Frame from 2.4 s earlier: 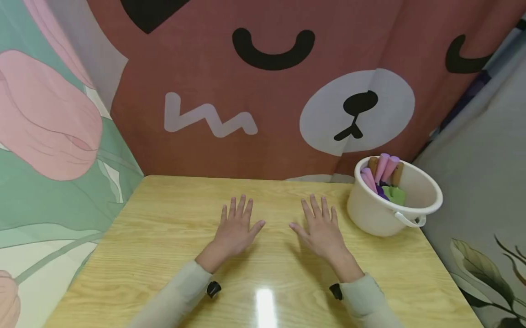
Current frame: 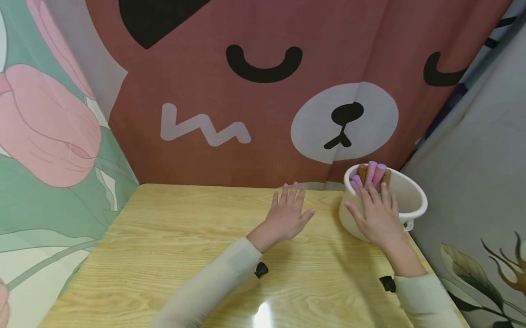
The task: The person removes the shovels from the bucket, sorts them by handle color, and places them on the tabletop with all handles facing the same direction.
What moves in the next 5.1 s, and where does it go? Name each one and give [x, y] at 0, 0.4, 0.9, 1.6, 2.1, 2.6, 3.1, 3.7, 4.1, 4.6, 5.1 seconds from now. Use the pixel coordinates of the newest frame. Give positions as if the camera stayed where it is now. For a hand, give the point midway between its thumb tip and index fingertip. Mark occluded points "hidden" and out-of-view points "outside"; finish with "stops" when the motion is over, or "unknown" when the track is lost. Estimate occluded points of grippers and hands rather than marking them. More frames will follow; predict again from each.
white plastic bucket: [383, 202] [383, 202] [383, 202] [383, 202] [383, 202] [383, 202] [380, 204] [370, 206] [364, 208] [357, 209] [346, 212]
green shovel with wooden handle: [386, 178] [386, 178] [386, 178] [386, 178] [386, 178] [386, 178] [394, 190] [384, 194] [376, 197] [369, 199] [357, 202]
purple shovel with pink handle: [376, 180] [376, 180] [376, 180] [376, 180] [376, 180] [376, 180] [377, 184] [368, 187] [362, 188] [356, 189] [347, 192]
right hand: [356, 192] [366, 193] [376, 191] [390, 185] [402, 183] [408, 183] [404, 186] [396, 187] [389, 187] [382, 189] [374, 192]

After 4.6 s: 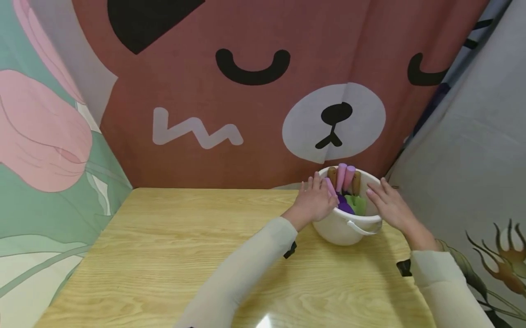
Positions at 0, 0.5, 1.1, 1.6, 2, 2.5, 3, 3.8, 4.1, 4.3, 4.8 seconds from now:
white plastic bucket: [347, 207] [337, 210] [323, 214] [311, 217] [303, 218] [293, 219] [283, 221] [266, 222] [259, 222] [255, 223] [248, 224]
green shovel with wooden handle: [356, 195] [347, 198] [334, 201] [321, 203] [314, 204] [304, 205] [295, 206] [279, 206] [273, 207] [269, 206] [261, 207]
purple shovel with pink handle: [347, 188] [338, 191] [323, 195] [311, 196] [304, 197] [294, 199] [284, 199] [270, 201] [264, 201] [260, 202] [252, 203]
left hand: [334, 187] [322, 190] [306, 194] [293, 198] unknown
right hand: [372, 187] [364, 189] [349, 192] [334, 194] [327, 195] unknown

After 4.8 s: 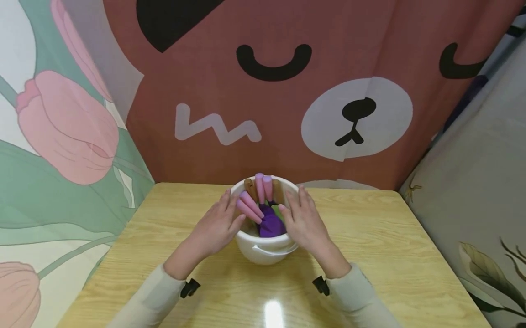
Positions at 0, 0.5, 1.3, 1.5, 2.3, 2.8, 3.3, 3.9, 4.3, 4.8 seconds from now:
right hand: [286, 198] [281, 199] [282, 195] [283, 190] [275, 181] [271, 183] [270, 184] [273, 188] [273, 189] [276, 181]

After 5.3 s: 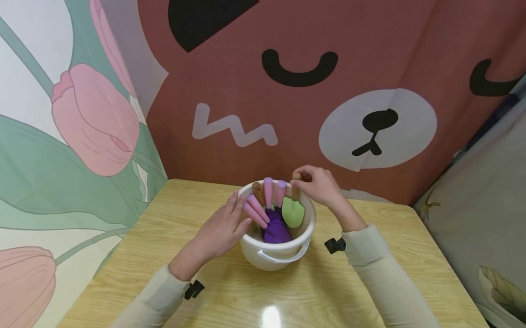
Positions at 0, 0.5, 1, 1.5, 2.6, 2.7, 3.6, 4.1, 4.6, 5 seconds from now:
green shovel with wooden handle: [294, 200] [298, 193] [301, 188] [307, 181] [335, 164] [339, 165] [350, 180] [350, 190] [352, 196] [350, 201]
right hand: [294, 180] [300, 171] [306, 163] [315, 154] [365, 139] [369, 142] [383, 166] [382, 180] [382, 188] [379, 194]

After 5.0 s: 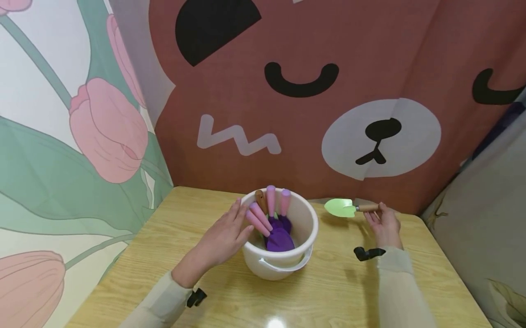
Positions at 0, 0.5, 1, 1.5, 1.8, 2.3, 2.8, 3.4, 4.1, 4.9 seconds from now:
green shovel with wooden handle: [353, 209] [352, 215] [348, 215] [348, 216] [347, 215] [348, 216] [345, 217] [337, 227] stops
right hand: [383, 202] [382, 207] [379, 209] [377, 211] [377, 212] [379, 214] [387, 214] [393, 203] [376, 183] [339, 178]

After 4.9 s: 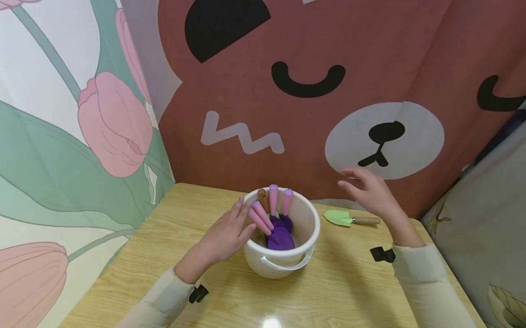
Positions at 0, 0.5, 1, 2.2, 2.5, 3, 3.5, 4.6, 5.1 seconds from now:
right hand: [342, 178] [327, 181] [317, 187] [302, 186] [298, 188] [293, 191] [290, 193] [290, 191] [293, 184]

